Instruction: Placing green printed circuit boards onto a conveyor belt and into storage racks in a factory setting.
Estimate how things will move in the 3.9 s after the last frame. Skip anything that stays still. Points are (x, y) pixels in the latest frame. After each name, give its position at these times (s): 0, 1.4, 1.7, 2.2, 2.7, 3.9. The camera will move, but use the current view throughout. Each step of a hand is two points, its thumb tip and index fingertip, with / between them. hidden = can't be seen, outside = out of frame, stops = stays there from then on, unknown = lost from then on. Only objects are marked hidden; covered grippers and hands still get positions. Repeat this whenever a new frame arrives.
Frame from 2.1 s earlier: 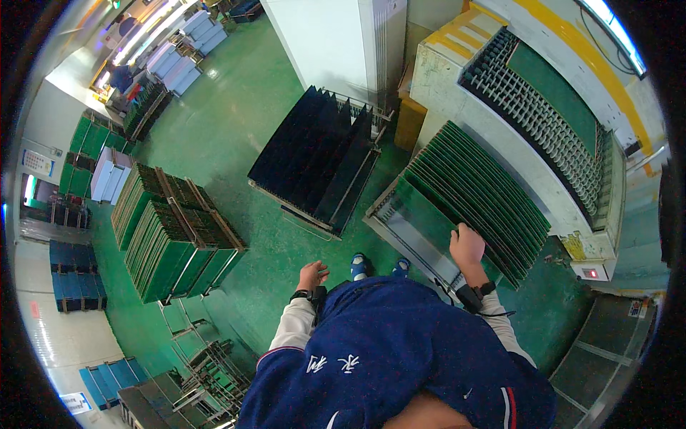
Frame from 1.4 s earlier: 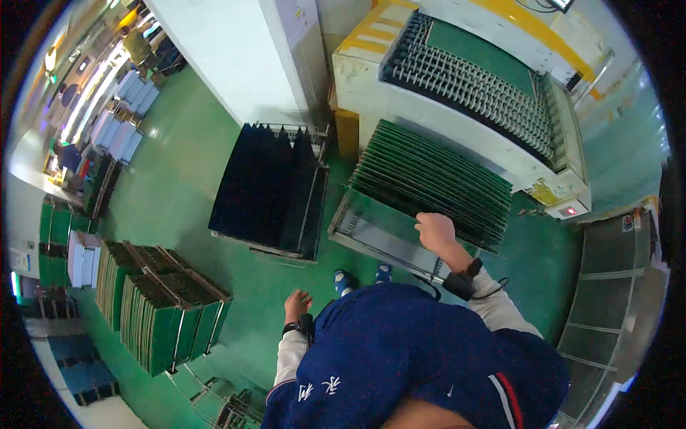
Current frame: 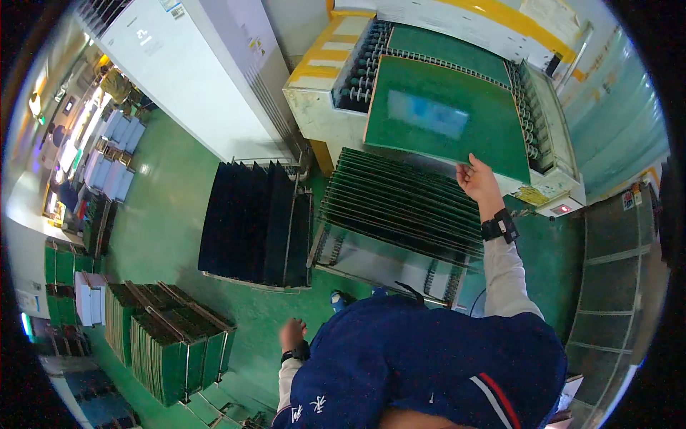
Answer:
green circuit board: (394, 233) (394, 233) (394, 233) (394, 233) (394, 233) (382, 240)
left hand: (291, 320)/(293, 319) (301, 330)/(296, 324) (295, 325)/(294, 320) (287, 321)/(290, 319) (285, 324)/(287, 322) (291, 329)/(291, 327)
right hand: (471, 155)/(466, 160) (462, 150)/(452, 158) (421, 211)/(416, 218) (403, 263)/(403, 252) (403, 259)/(403, 246) (401, 254)/(408, 251)

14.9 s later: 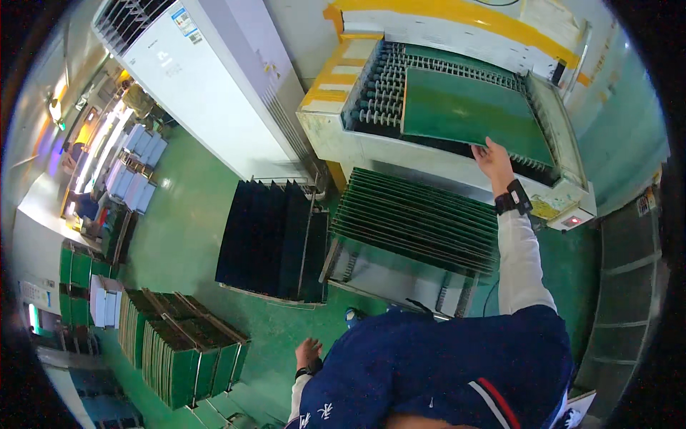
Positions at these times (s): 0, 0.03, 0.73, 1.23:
right hand: (488, 139)/(486, 138) (485, 136)/(483, 136) (465, 134)/(458, 141) (415, 262)/(413, 256)

